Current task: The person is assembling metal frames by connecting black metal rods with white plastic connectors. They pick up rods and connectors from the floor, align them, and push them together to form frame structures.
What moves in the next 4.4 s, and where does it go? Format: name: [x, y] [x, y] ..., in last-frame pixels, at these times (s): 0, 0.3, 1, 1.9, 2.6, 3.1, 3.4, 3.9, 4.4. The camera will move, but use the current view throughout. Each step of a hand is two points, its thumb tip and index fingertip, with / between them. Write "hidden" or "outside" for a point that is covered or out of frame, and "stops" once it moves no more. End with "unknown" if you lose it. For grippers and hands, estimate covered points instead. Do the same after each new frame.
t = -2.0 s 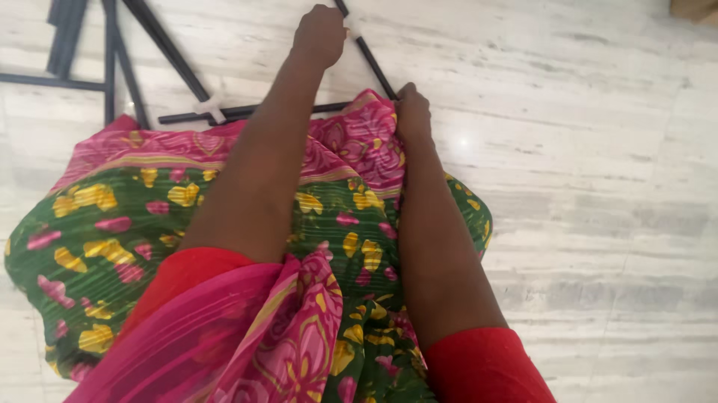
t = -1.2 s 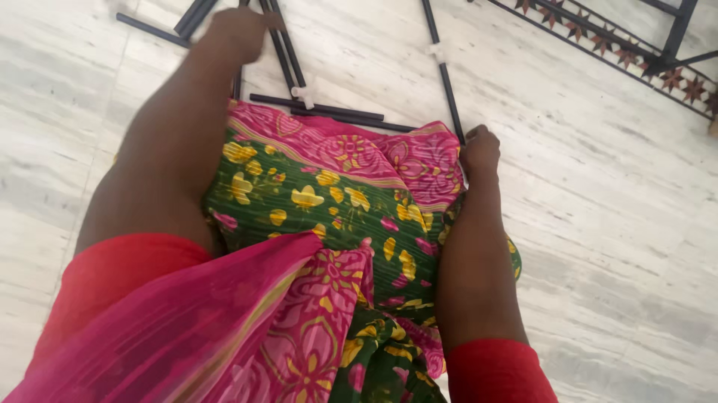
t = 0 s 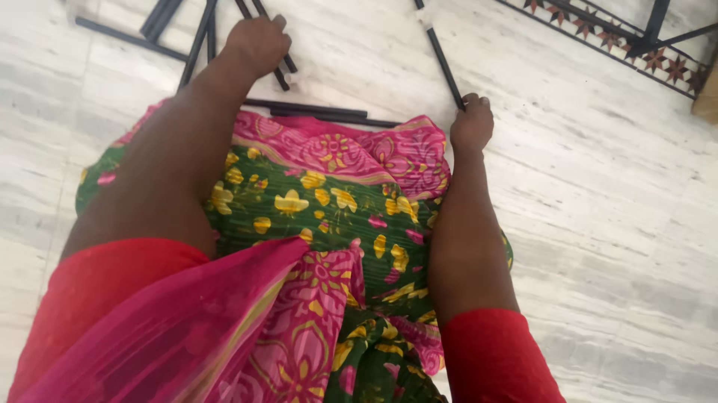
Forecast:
black rod assembly with white connector: [444, 67] [492, 32] stops
black metal rod: [303, 107] [303, 107] [386, 97] [381, 97] [373, 95] [374, 98] [376, 92] [391, 83] [398, 74]
black rod with white end connectors: [271, 28] [279, 33] [271, 23] hidden hidden hidden hidden [283, 25] [286, 27]
black metal rod: [337, 119] [337, 119] [337, 119] [337, 119] [337, 119] [337, 119] [374, 104] [373, 97] [370, 95]
left hand: [273, 47]/[275, 45] [276, 45]/[277, 43] [277, 49]/[281, 40] [293, 24]/[294, 26] [293, 29]/[295, 27] [290, 33]/[293, 32] [293, 29]/[293, 31] [294, 37]/[297, 32] [297, 38]/[298, 34]
right hand: [462, 111]/[464, 100] [416, 95]/[418, 82] [432, 116]/[429, 108] [430, 118]/[427, 120] [411, 129]/[416, 126] [411, 125]/[414, 117] [418, 114]/[416, 117] [432, 93]/[431, 93] [383, 111]/[382, 90]

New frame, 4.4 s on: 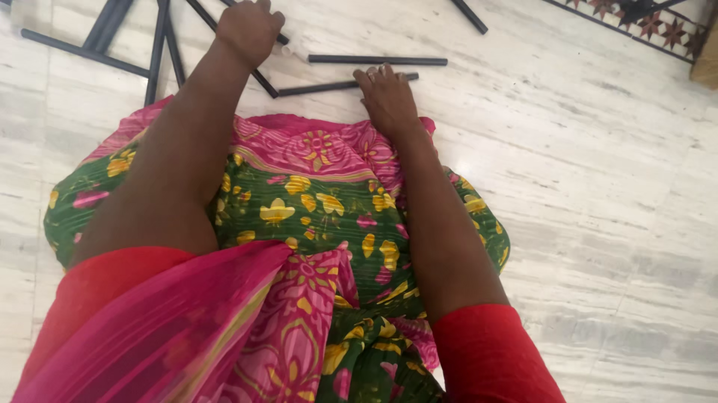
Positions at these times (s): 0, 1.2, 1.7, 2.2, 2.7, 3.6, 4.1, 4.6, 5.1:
black metal rod: [377, 60] [371, 82] [370, 86] [366, 89] [367, 90] [397, 92] stops
black rod with white end connectors: [256, 18] [247, 16] [248, 16] [244, 15] [237, 19] [252, 55] stops
black metal rod: [348, 85] [330, 115] stops
black metal rod: [231, 47] [227, 48] [229, 48] [228, 46] [232, 41] [257, 74] [257, 80] stops
black rods joined by white corner connector: [86, 54] [86, 54] [86, 54] [86, 54] [69, 69] [55, 106] [61, 115] stops
left hand: [268, 28]/[270, 24] [266, 29]/[268, 24] [270, 28]/[269, 22] [267, 28]/[267, 25] [271, 39]/[271, 35] [292, 67]/[298, 62] [321, 89]/[314, 62] stops
right hand: [364, 101]/[361, 78] [381, 91]/[375, 81] [380, 97]/[372, 87] [370, 96]/[368, 88] [367, 98]/[368, 91] [382, 91]/[378, 86] stops

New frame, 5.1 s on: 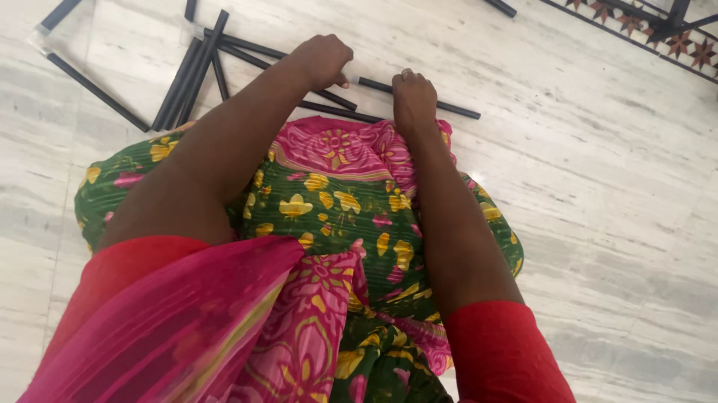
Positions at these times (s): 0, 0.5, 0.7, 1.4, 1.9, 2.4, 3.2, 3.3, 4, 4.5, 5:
black metal rod: [418, 98] [417, 94] [414, 97] [403, 114] [396, 111] [399, 110] [401, 110] [400, 111] [400, 114] [401, 113] [384, 105]
black rod with white end connectors: [280, 56] [277, 52] [277, 52] [276, 66] [260, 57] [260, 57] [260, 57] [260, 57] [259, 55] [260, 48] [265, 36]
black metal rod: [353, 115] [353, 115] [353, 115] [355, 122] [352, 71] [329, 15] [331, 17] [331, 16] [326, 8] [345, 25] [344, 27]
left hand: [346, 85]/[339, 63] [342, 82]/[337, 59] [341, 82]/[337, 59] [323, 111]/[320, 112] [287, 83]/[285, 77] [309, 49]/[300, 43] [309, 45]/[306, 40] [307, 45]/[304, 41] [307, 37]/[306, 28] [338, 51]/[332, 40] [339, 52]/[331, 43]
right hand: [401, 90]/[399, 87] [409, 93]/[406, 86] [407, 96]/[406, 87] [389, 116]/[387, 103] [429, 86]/[435, 71] [354, 113]/[343, 96] [355, 112]/[347, 99] [355, 113]/[347, 100] [354, 114]/[346, 99] [350, 112]/[347, 91] [359, 101]/[345, 80]

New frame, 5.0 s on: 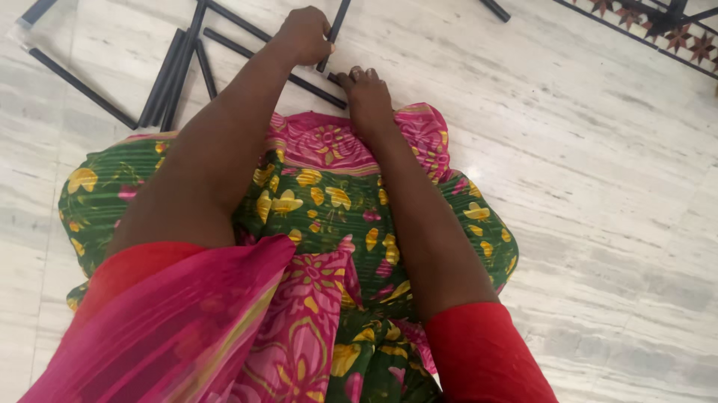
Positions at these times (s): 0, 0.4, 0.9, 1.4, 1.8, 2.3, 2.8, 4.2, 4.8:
black metal rod: [379, 103] [379, 106] [388, 103] [393, 104] [393, 106] [438, 59] [661, 64] hidden hidden
black rod with white end connectors: [256, 31] [248, 32] [233, 56] [239, 61] [240, 66] [260, 60] hidden [473, 47] [551, 58]
black metal rod: [338, 22] [336, 18] [332, 15] [331, 20] [328, 23] [328, 7] outside hidden hidden
black metal rod: hidden hidden [141, 16] [148, 20] [151, 23] [164, 26] outside [366, 130] [376, 137]
left hand: [333, 48]/[324, 39] [330, 45]/[322, 32] [329, 36]/[322, 33] [331, 39]/[318, 29] [322, 49]/[311, 41] [332, 33]/[330, 17] [424, 48]/[421, 15] unknown
right hand: [354, 99]/[339, 77] [353, 97]/[339, 81] [362, 103]/[340, 87] [358, 101]/[345, 86] [360, 106]/[353, 92] [386, 67]/[387, 47] [418, 77]/[447, 39] [463, 100]/[440, 100] [493, 113]/[481, 101]

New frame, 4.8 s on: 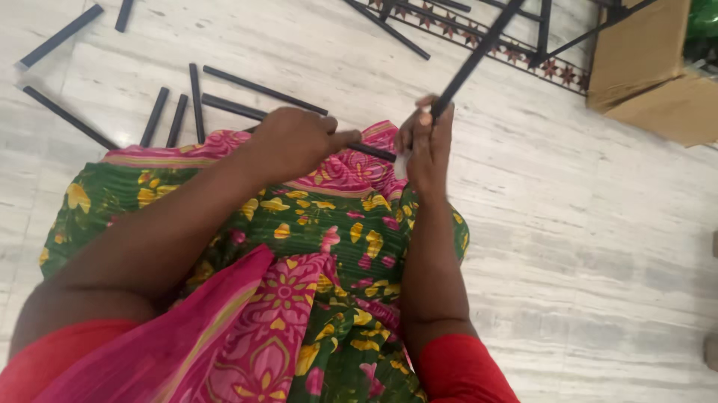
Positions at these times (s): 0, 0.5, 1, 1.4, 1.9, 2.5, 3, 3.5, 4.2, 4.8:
black metal rod: hidden hidden hidden hidden outside outside outside [187, 44] [231, 24] [153, 47]
black rod with white end connectors: [473, 59] [433, 33] [438, 32] [450, 25] [459, 27] [428, 53] [407, 69] [403, 106] [428, 120] [442, 81]
black metal rod: hidden hidden hidden hidden outside outside outside [314, 57] [353, 42] [420, 23]
black metal rod: [320, 133] [327, 127] [318, 123] [341, 129] [346, 120] [421, 82] [502, 41] [452, 84] [478, 97] [399, 74]
black metal rod: [265, 91] [265, 91] [265, 91] [261, 83] [239, 3] [201, 27] [147, 19] stops
right hand: [430, 110]/[421, 102] [411, 66]/[402, 76] [414, 74]/[409, 78] [426, 79]/[421, 88] [431, 79]/[423, 89] [439, 91]/[445, 93] [448, 90]/[452, 83] [359, 112]/[372, 88] [347, 109]/[362, 72] [432, 83]/[463, 57]

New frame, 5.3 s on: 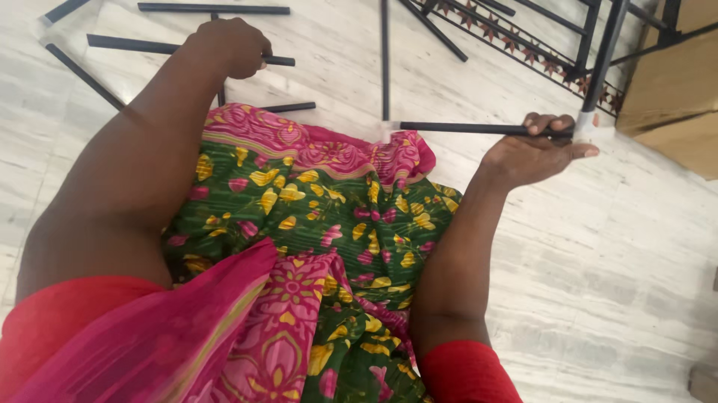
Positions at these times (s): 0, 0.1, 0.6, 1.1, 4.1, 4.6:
black metal rod: [191, 50] [193, 50] [220, 77] [220, 77] hidden hidden
black rod with white end connectors: [485, 129] [478, 131] [456, 126] [401, 83] [362, 60] [347, 97]
black metal rod: [606, 50] [599, 52] [577, 50] [546, 46] [480, 78] [454, 93]
black metal rod: [385, 58] [371, 62] [355, 58] [304, 18] hidden [300, 27]
left hand: [259, 64]/[264, 56] [262, 65]/[266, 54] [350, 83]/[341, 88] [318, 24]/[313, 28] unknown
right hand: [600, 156]/[586, 120] [596, 151]/[565, 123] [562, 139]/[534, 120] [508, 88]/[493, 80] [501, 80]/[533, 62] [474, 82]/[510, 51]

